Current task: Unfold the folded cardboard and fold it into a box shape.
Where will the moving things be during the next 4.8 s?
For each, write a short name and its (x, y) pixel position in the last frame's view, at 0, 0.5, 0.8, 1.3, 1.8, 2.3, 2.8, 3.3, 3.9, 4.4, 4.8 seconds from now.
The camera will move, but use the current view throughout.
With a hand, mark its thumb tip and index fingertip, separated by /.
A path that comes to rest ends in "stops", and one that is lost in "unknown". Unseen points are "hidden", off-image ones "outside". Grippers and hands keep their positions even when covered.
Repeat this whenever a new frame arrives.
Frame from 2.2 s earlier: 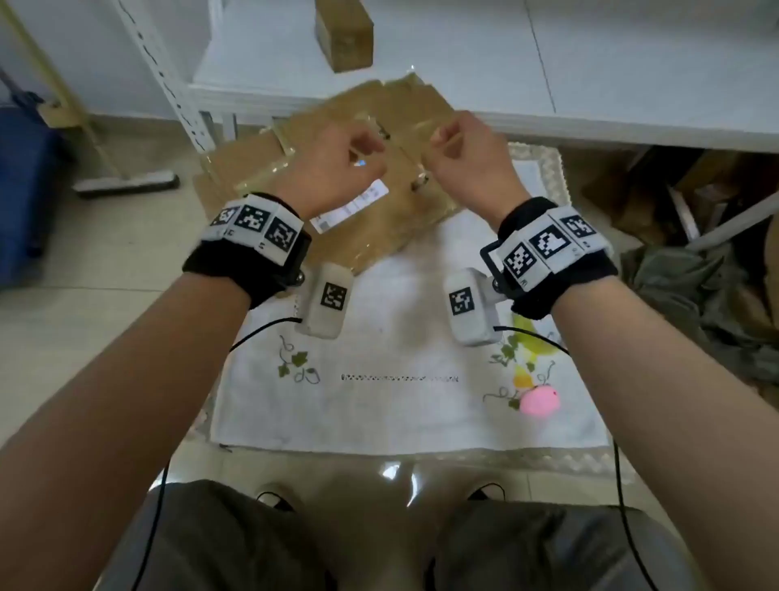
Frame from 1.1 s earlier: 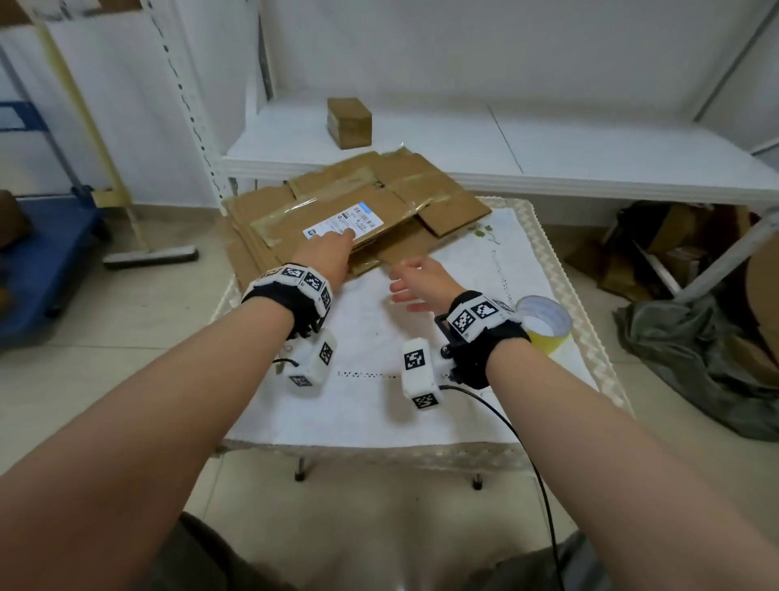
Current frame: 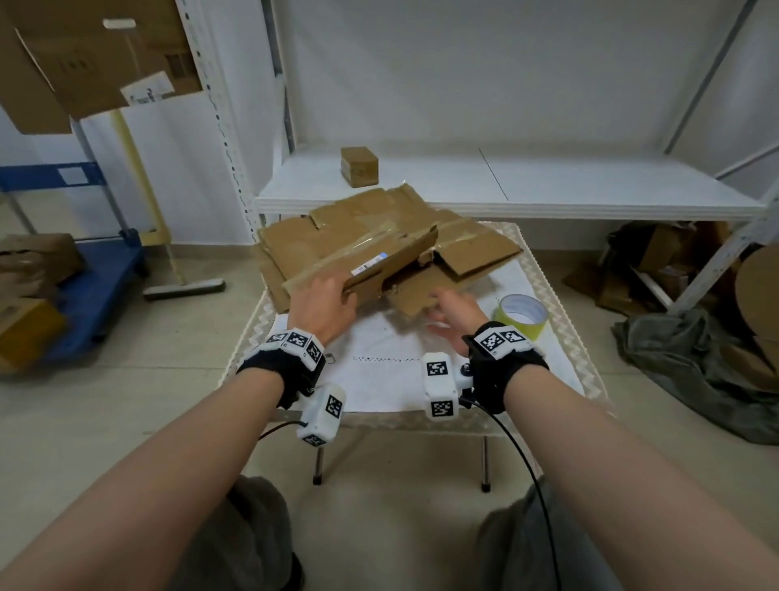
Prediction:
brown cardboard box with white label: (396, 262) (396, 268) (399, 261) (403, 228) (408, 222) (406, 240) (424, 246) (414, 247) (383, 249) (374, 245) (371, 241)
left hand: (351, 291)/(352, 291) (388, 301)/(374, 294) (400, 280)/(398, 262) (352, 228)/(358, 218) (351, 228)/(347, 222) (346, 234)/(345, 183) (377, 218)/(372, 220) (366, 212)/(350, 193) (312, 214)/(326, 207) (287, 232)/(301, 221) (277, 236)/(290, 224)
right hand: (432, 300)/(430, 297) (430, 303)/(441, 292) (433, 289)/(456, 273) (417, 265)/(425, 250) (466, 268)/(462, 253) (444, 280)/(450, 284) (464, 270)/(469, 298) (449, 305)/(452, 309) (446, 270)/(476, 299) (445, 279)/(476, 297) (426, 294)/(459, 280)

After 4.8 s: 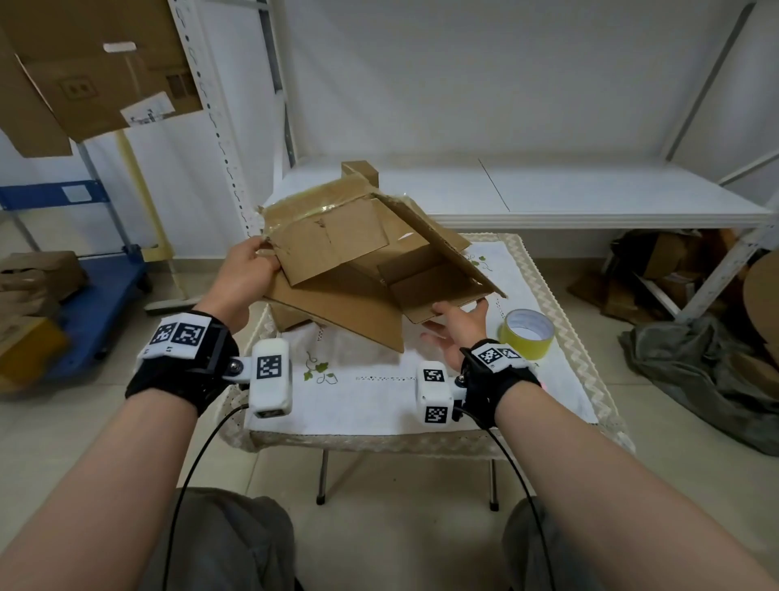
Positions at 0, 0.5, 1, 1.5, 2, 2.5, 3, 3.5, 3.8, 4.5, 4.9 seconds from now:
brown cardboard box with white label: (371, 260) (401, 242) (378, 249) (379, 251) (369, 252) (367, 256) (368, 261) (373, 261) (369, 250) (398, 254) (412, 283)
left hand: (276, 257)/(289, 245) (308, 282)/(281, 225) (314, 267)/(284, 248) (288, 279)/(309, 268) (304, 262)/(298, 258) (321, 258)/(264, 170) (400, 292)/(368, 220) (392, 298)/(387, 233) (390, 276)/(374, 219) (337, 256)/(370, 264) (349, 297)/(376, 307)
right hand: (429, 312)/(463, 296) (492, 253)/(507, 227) (470, 229)/(463, 247) (438, 286)/(447, 256) (470, 219)/(436, 246) (434, 263)/(447, 230) (437, 263)/(444, 237) (433, 259)/(443, 233) (473, 250)/(464, 256) (455, 253)/(511, 207) (473, 288)/(533, 234)

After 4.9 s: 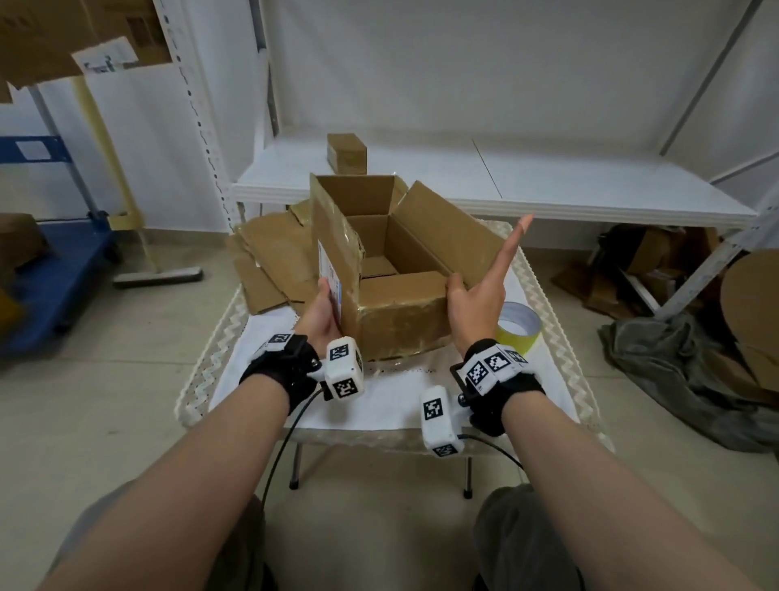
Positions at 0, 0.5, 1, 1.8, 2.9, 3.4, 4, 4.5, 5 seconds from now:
brown cardboard box with white label: (396, 271) (393, 286) (373, 306) (370, 312) (373, 315) (370, 313) (377, 311) (368, 317) (369, 319)
left hand: (328, 282)/(357, 293) (361, 258)/(311, 213) (289, 288)/(285, 234) (360, 342)/(353, 331) (378, 301)/(349, 256) (369, 349)/(357, 268) (368, 352)/(354, 272) (369, 351)/(350, 274) (353, 320)/(335, 247)
right hand: (461, 279)/(528, 224) (464, 295)/(517, 248) (489, 300)/(464, 301) (406, 333)/(409, 326) (369, 353)/(400, 353) (368, 354)/(391, 350) (467, 274)/(461, 256) (385, 313)/(374, 285) (382, 315)/(378, 284)

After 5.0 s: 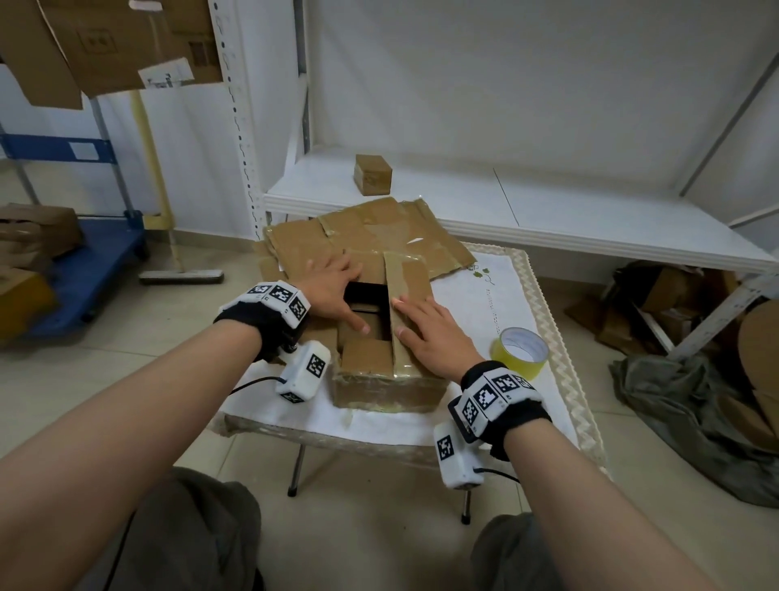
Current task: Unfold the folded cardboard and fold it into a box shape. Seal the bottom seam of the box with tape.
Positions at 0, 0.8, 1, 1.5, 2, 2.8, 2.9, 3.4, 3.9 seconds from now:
yellow tape roll: (520, 353) (520, 353) (520, 353) (511, 361) (506, 331) (412, 277) (414, 277) (422, 279) (422, 277)
left hand: (368, 329)/(357, 259) (398, 314)/(380, 306) (402, 330)/(387, 307) (392, 336)/(386, 288) (388, 350)/(386, 291) (409, 295)/(412, 243) (411, 295)/(416, 251) (416, 283)/(424, 253) (416, 290)/(425, 260)
right hand: (397, 326)/(395, 297) (390, 325)/(392, 300) (405, 331)/(399, 305) (497, 342)/(490, 334) (504, 337)/(515, 300) (411, 301)/(402, 293) (413, 302)/(404, 296) (416, 307)/(407, 287) (424, 287)/(417, 279)

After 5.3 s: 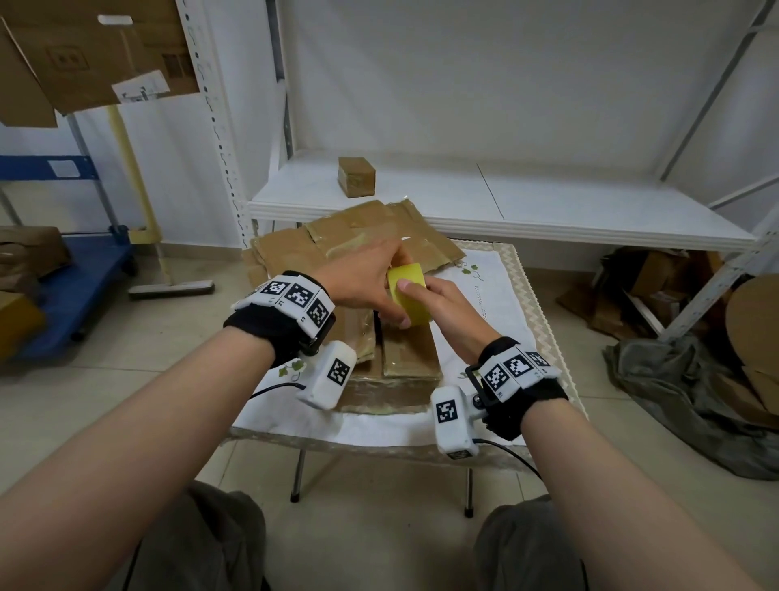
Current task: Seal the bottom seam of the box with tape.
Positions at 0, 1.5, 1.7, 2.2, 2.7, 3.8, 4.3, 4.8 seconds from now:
yellow tape roll: (409, 294) (409, 286) (410, 282) (405, 275) (429, 268) (438, 261) (437, 263) (421, 265)
left hand: (408, 324)/(407, 266) (415, 298)/(409, 271) (416, 308)/(411, 253) (400, 247)/(399, 236) (424, 276)/(420, 231) (433, 274)/(436, 235) (446, 283)/(429, 241) (448, 299)/(419, 241)
right hand: (401, 284)/(388, 288) (406, 280)/(393, 292) (404, 266)/(386, 269) (426, 246)/(412, 235) (461, 238)/(429, 241) (451, 259)/(428, 257) (443, 268)/(425, 266) (436, 250)/(424, 250)

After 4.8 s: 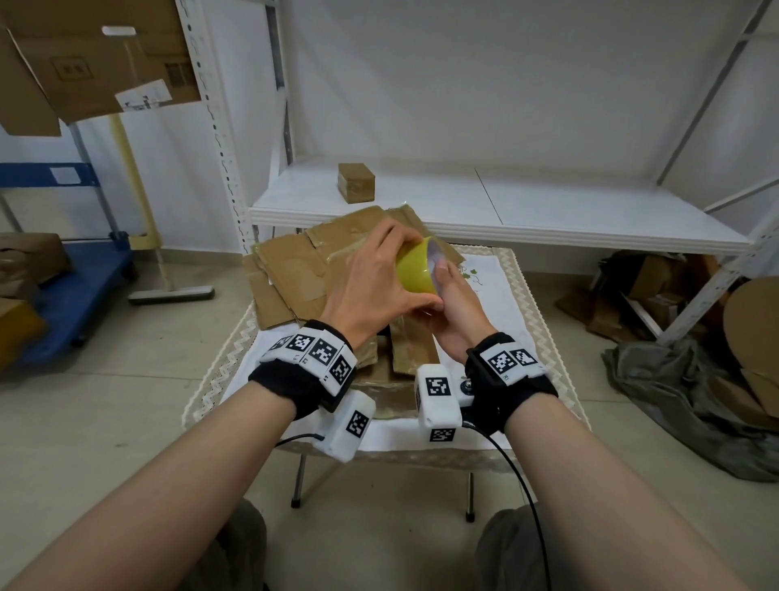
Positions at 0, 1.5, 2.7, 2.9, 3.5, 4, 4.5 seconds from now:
yellow tape roll: (421, 271) (428, 275) (424, 272) (422, 272) (426, 287) (428, 290) (428, 296)
left hand: (448, 304)/(419, 246) (443, 279)/(423, 254) (432, 305)/(431, 260) (429, 297)/(429, 261) (435, 284)/(431, 260) (433, 283)/(433, 269) (434, 326)/(429, 280)
right hand: (437, 256)/(424, 255) (433, 280)/(427, 281) (411, 283)/(402, 272) (411, 276)/(399, 272) (424, 264)/(415, 265) (431, 266)/(422, 265) (425, 275)/(414, 283)

